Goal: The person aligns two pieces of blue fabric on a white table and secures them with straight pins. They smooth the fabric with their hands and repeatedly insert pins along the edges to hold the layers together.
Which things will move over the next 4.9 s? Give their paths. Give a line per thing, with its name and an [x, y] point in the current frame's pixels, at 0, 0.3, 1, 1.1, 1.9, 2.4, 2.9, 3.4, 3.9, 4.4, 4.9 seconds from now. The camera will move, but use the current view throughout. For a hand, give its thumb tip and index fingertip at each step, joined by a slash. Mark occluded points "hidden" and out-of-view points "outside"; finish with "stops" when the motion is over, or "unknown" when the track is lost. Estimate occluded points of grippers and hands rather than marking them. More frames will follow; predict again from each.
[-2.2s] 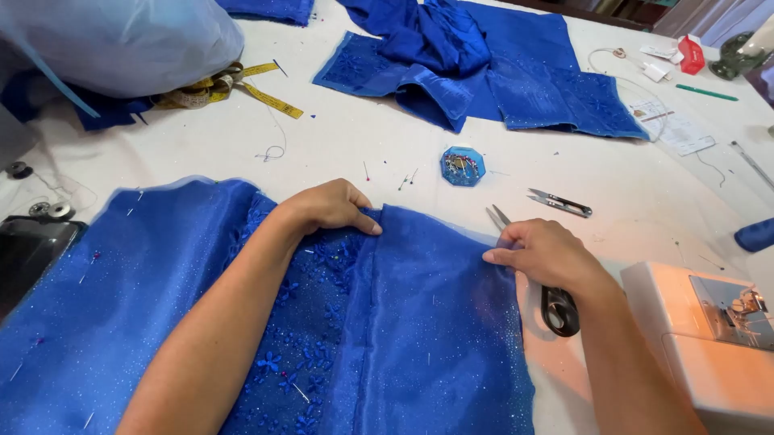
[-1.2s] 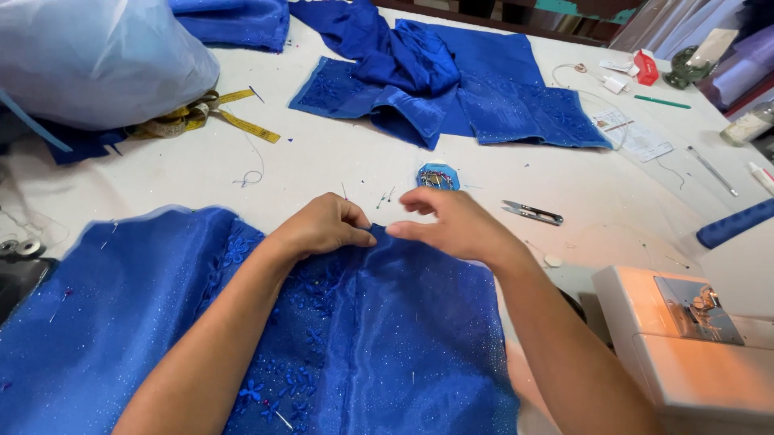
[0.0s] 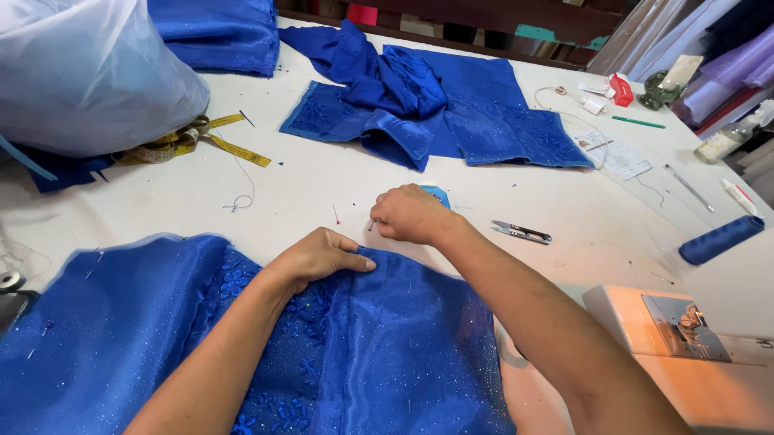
ball-head straight pin: [371, 226] [370, 225] [380, 240] [378, 242] [379, 243] [377, 250] [384, 254] [384, 254] [384, 254] hidden hidden
left hand: [374, 269]/[372, 266] [374, 269]/[371, 266] [376, 264]/[371, 261] [377, 265]/[371, 262] [372, 269]/[367, 263] [379, 274]/[375, 264] [378, 276]/[380, 264] [381, 272]/[383, 259] [379, 268]/[377, 257] [417, 284]/[408, 265] [418, 280]/[415, 273]
right hand: [382, 221]/[386, 225] [380, 218]/[385, 217] [383, 237]/[382, 230] [381, 240]/[380, 233] [384, 241]/[382, 238] [381, 249]/[379, 246] [404, 282]/[406, 270] [426, 286]/[425, 271] [448, 291]/[442, 275] [452, 297]/[445, 281] [482, 289]/[486, 279]

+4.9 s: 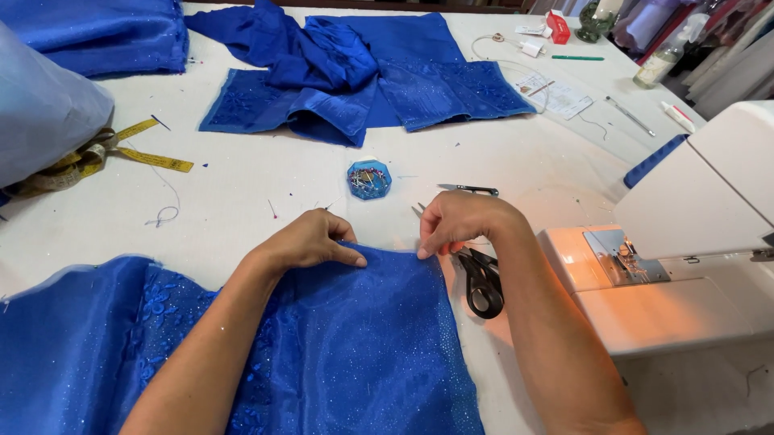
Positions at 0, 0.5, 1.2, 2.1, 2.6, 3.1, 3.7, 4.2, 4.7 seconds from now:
left hand: [359, 262]/[356, 256] [360, 263]/[355, 256] [359, 265]/[354, 257] [358, 263]/[353, 257] [350, 276]/[348, 262] [355, 268]/[353, 256] [345, 260]/[348, 253] stops
right hand: [423, 260]/[426, 249] [417, 238]/[432, 241] [433, 261]/[440, 259] [412, 274]/[419, 265] [421, 275]/[421, 262] [424, 275]/[422, 260] [431, 278]/[428, 257] [349, 176]/[343, 176] [320, 207]/[322, 207]

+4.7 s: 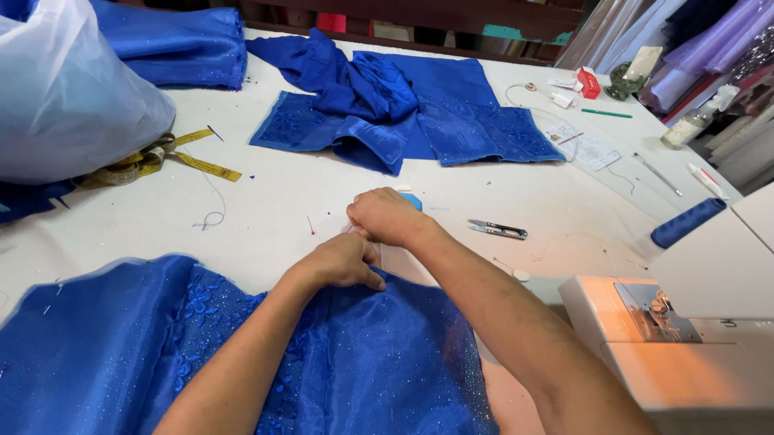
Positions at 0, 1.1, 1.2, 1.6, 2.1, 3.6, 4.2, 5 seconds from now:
ball-head straight pin: [356, 227] [406, 239] [407, 251] [410, 272] [410, 275] [405, 271] [403, 272] hidden
left hand: [384, 285]/[382, 278] [387, 281]/[386, 276] [388, 281]/[387, 274] [390, 282]/[388, 276] [390, 278]/[391, 276] [397, 291]/[402, 281] [394, 285]/[400, 275] [386, 286]/[372, 277]
right hand: [361, 228]/[362, 228] [407, 235]/[405, 225] [408, 248]/[408, 237] [414, 267]/[418, 263] [414, 273]/[418, 270] [410, 267]/[407, 263] [408, 270]/[405, 265] [397, 286]/[396, 287]

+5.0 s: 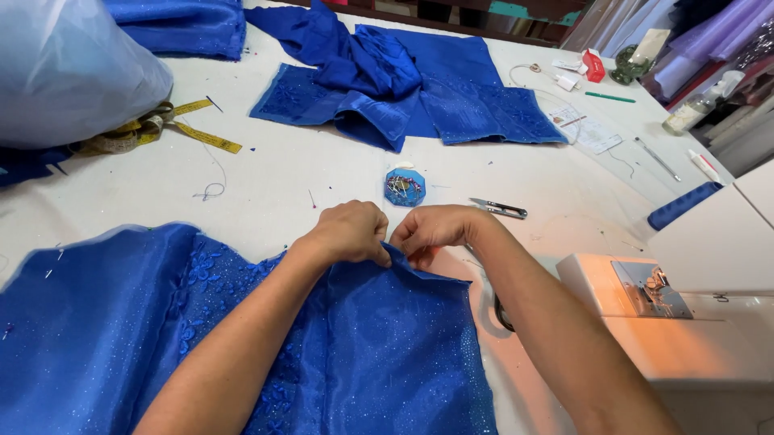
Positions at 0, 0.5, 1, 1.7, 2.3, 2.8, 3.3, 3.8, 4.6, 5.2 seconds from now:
blue satin bodice fabric with lace panel: [254, 343] [250, 349] [235, 377] [222, 371] [230, 378] [254, 380] [268, 375] [239, 375] [225, 375] [240, 385]
left hand: [386, 260]/[372, 250] [387, 261]/[372, 251] [308, 275]/[313, 238] [314, 379]/[321, 359] outside/[356, 382] outside/[434, 391] outside/[486, 388] outside/[502, 371] outside [332, 299]/[312, 263]
right hand: [396, 260]/[395, 261] [423, 187]/[420, 192] [323, 335]/[324, 328] [408, 343]/[406, 335] [459, 384]/[449, 381] [539, 354]/[525, 344] [542, 392]/[517, 391] [523, 372]/[502, 364] [348, 340]/[343, 306] [345, 343]/[344, 324]

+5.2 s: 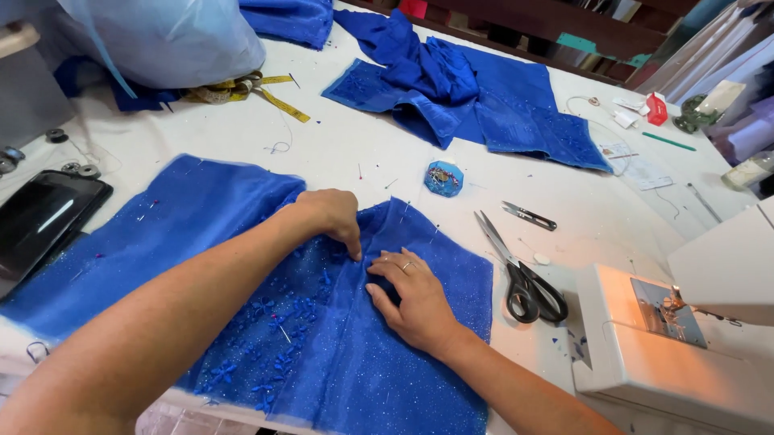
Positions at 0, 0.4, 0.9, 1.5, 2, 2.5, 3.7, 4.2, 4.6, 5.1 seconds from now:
blue satin bodice fabric with lace panel: [272, 302] [284, 293] [288, 291] [289, 285] [287, 287] [275, 279] [277, 278] [285, 278] stops
ball-head straight pin: hidden hidden hidden hidden hidden hidden hidden [426, 191] [476, 263] [470, 242]
left hand: [361, 256]/[349, 225] [354, 244]/[353, 220] [353, 243]/[353, 200] [375, 284]/[388, 270] [408, 319]/[394, 267] [443, 345]/[410, 263] [445, 349]/[413, 263] [448, 349]/[436, 274] [455, 350]/[450, 285] [457, 355]/[452, 288]
right hand: [367, 284]/[369, 271] [369, 284]/[377, 261] [365, 277]/[375, 259] [376, 289]/[387, 260] [410, 284]/[400, 254] [369, 211]/[372, 174] [350, 246]/[355, 231] [439, 187]/[422, 192] [494, 267]/[475, 269] [477, 238]/[464, 242]

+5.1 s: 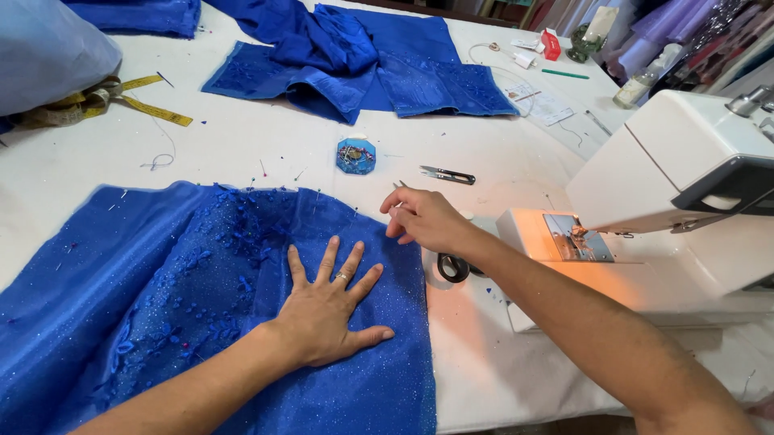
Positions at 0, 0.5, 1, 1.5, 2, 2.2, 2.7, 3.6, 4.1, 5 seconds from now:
blue satin bodice fabric with lace panel: [191, 308] [188, 308] [192, 308] [197, 301] [199, 302] [199, 303] [201, 295] [201, 290] [201, 292] [210, 301]
ball-head straight pin: [387, 215] [380, 236] [405, 229] [411, 224] [410, 225] [409, 225] [408, 223] [412, 209] [411, 219] [407, 227]
left hand: [394, 332]/[380, 265] [394, 334]/[382, 265] [392, 346]/[396, 256] [396, 346]/[412, 251] [395, 347]/[414, 249] [396, 347]/[415, 249] [414, 331]/[410, 250] [442, 302]/[415, 242] [445, 296]/[420, 237] [444, 292]/[420, 234]
right hand: [393, 209]/[382, 216] [380, 224]/[376, 236] [408, 222]/[405, 231] [415, 212]/[410, 224] [413, 216]/[410, 226] [414, 215]/[411, 226] [408, 214]/[407, 226] [425, 203]/[416, 202] [416, 215]/[416, 212] [407, 221]/[414, 217]

